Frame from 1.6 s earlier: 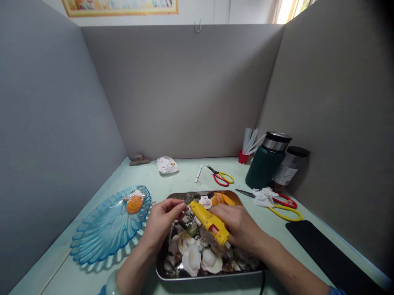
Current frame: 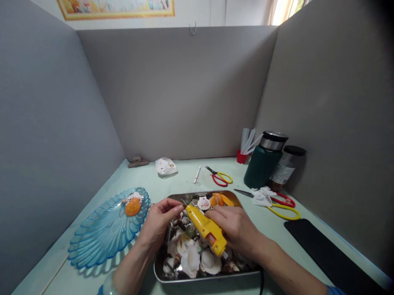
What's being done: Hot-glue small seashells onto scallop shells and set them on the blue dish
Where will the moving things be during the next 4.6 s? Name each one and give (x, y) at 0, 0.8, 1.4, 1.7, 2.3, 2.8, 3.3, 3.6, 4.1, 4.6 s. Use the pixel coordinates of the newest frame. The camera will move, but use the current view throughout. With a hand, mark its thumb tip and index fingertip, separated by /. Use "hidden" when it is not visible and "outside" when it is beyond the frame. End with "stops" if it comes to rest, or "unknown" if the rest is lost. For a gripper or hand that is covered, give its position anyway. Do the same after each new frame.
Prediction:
yellow hot glue gun: (207, 229) (208, 225) (208, 224) (208, 225) (214, 217) (205, 235) (211, 236) stops
small green snail shell: (190, 230) (190, 230) (190, 230) (190, 230) (190, 230) (190, 230) (188, 231) (194, 217) (198, 203) (195, 196)
right hand: (210, 229)/(207, 219) (214, 224)/(207, 216) (216, 223)/(207, 216) (215, 225)/(207, 218) (232, 222)/(220, 213) (222, 220)/(217, 213) (192, 235)/(192, 230) (200, 223)/(192, 215) (198, 210)/(197, 203) (195, 191)/(194, 197)

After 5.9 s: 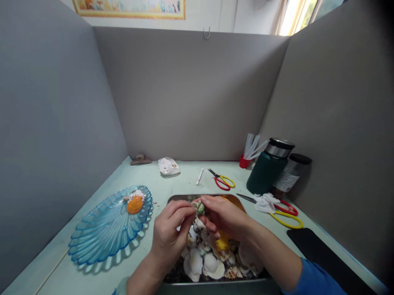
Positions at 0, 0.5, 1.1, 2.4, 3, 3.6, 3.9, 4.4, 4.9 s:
small green snail shell: (200, 208) (198, 206) (196, 204) (194, 207) (194, 207) (196, 203) (194, 202) (193, 203) (192, 206)
left hand: (190, 215)/(199, 213) (189, 215)/(198, 212) (191, 215)/(197, 214) (188, 213)/(194, 213) (188, 212)/(192, 214) (191, 209)/(191, 202) (193, 211)/(196, 203) (192, 208)/(194, 198) (192, 207)/(190, 196)
right hand: (200, 197)/(197, 209) (197, 208)/(189, 204) (195, 212)/(189, 199) (196, 214)/(188, 199) (198, 214)/(187, 200) (198, 212)/(192, 200) (197, 211)/(189, 197) (198, 206)/(189, 196) (198, 209)/(188, 202)

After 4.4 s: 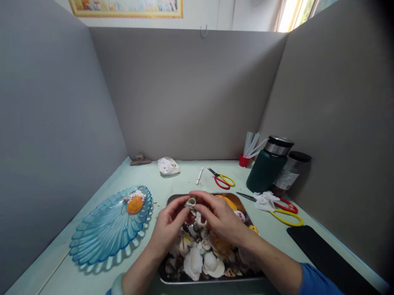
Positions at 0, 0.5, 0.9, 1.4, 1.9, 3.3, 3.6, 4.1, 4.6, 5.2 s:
left hand: (191, 207)/(193, 198) (191, 206)/(189, 195) (193, 209)/(193, 197) (193, 208)/(194, 198) (194, 210)/(194, 198) (191, 209)/(191, 209) (192, 210)/(190, 206) (189, 207)/(190, 205) (192, 208)/(190, 209) (191, 209)/(190, 210)
right hand: (197, 205)/(188, 196) (197, 208)/(187, 202) (197, 207)/(187, 201) (197, 208)/(188, 205) (197, 211)/(189, 206) (196, 209)/(188, 200) (196, 214)/(189, 201) (196, 212)/(190, 198) stops

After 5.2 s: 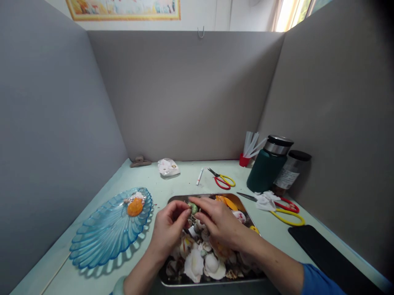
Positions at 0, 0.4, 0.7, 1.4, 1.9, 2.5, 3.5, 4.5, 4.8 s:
left hand: (191, 211)/(190, 211) (190, 209)/(190, 209) (189, 209)/(194, 201) (194, 215)/(196, 201) (195, 215)/(195, 200) (194, 211)/(193, 200) (195, 214)/(194, 201) (194, 212)/(191, 200) (193, 209)/(191, 203)
right hand: (197, 213)/(187, 200) (195, 213)/(187, 200) (197, 208)/(192, 203) (194, 208)/(190, 208) (195, 208)/(189, 204) (195, 207)/(192, 202) (196, 213)/(192, 206) stops

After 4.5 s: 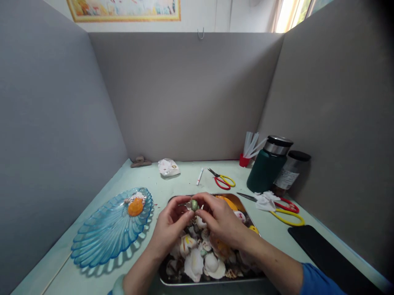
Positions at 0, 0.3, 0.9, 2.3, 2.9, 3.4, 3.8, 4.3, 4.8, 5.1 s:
yellow hot glue gun: (222, 247) (222, 247) (222, 247) (222, 247) (222, 247) (222, 247) (222, 247) (222, 247) (222, 247) (218, 233)
small green snail shell: (194, 205) (194, 208) (194, 207) (193, 208) (193, 210) (194, 206) (193, 206) (192, 207) (186, 204) (184, 201)
left hand: (194, 212)/(191, 200) (193, 209)/(191, 203) (190, 208)/(190, 212) (191, 209)/(190, 214) (192, 209)/(190, 214) (192, 209)/(189, 209) (193, 209)/(187, 205) (194, 212)/(190, 196) (186, 205)/(186, 198) (184, 203)/(183, 196)
right hand: (199, 211)/(192, 204) (197, 214)/(190, 205) (197, 212)/(191, 203) (197, 213)/(192, 205) (197, 216)/(191, 208) (197, 212)/(192, 203) (198, 212)/(192, 203) (197, 212)/(187, 201) (213, 202)/(212, 204) (230, 246)/(222, 226)

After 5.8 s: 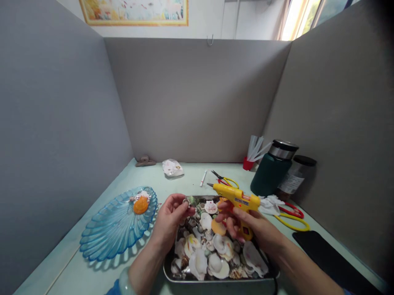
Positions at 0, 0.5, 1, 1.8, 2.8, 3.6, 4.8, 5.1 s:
yellow hot glue gun: (238, 199) (230, 216) (229, 217) (229, 219) (228, 220) (227, 221) (229, 222) (238, 208)
small green snail shell: (191, 201) (196, 204) (197, 206) (198, 209) (197, 206) (196, 204) (198, 207) (195, 205)
left hand: (189, 203)/(185, 199) (193, 205)/(191, 203) (195, 207)/(194, 204) (196, 209)/(195, 206) (195, 207)/(194, 206) (195, 206)/(192, 204) (196, 208)/(194, 207) (194, 206)/(192, 205)
right hand: (231, 209)/(218, 208) (227, 234)/(215, 230) (226, 235)/(215, 232) (226, 237)/(214, 233) (225, 240)/(214, 233) (225, 242)/(214, 235) (225, 241)/(215, 234) (232, 224)/(226, 218)

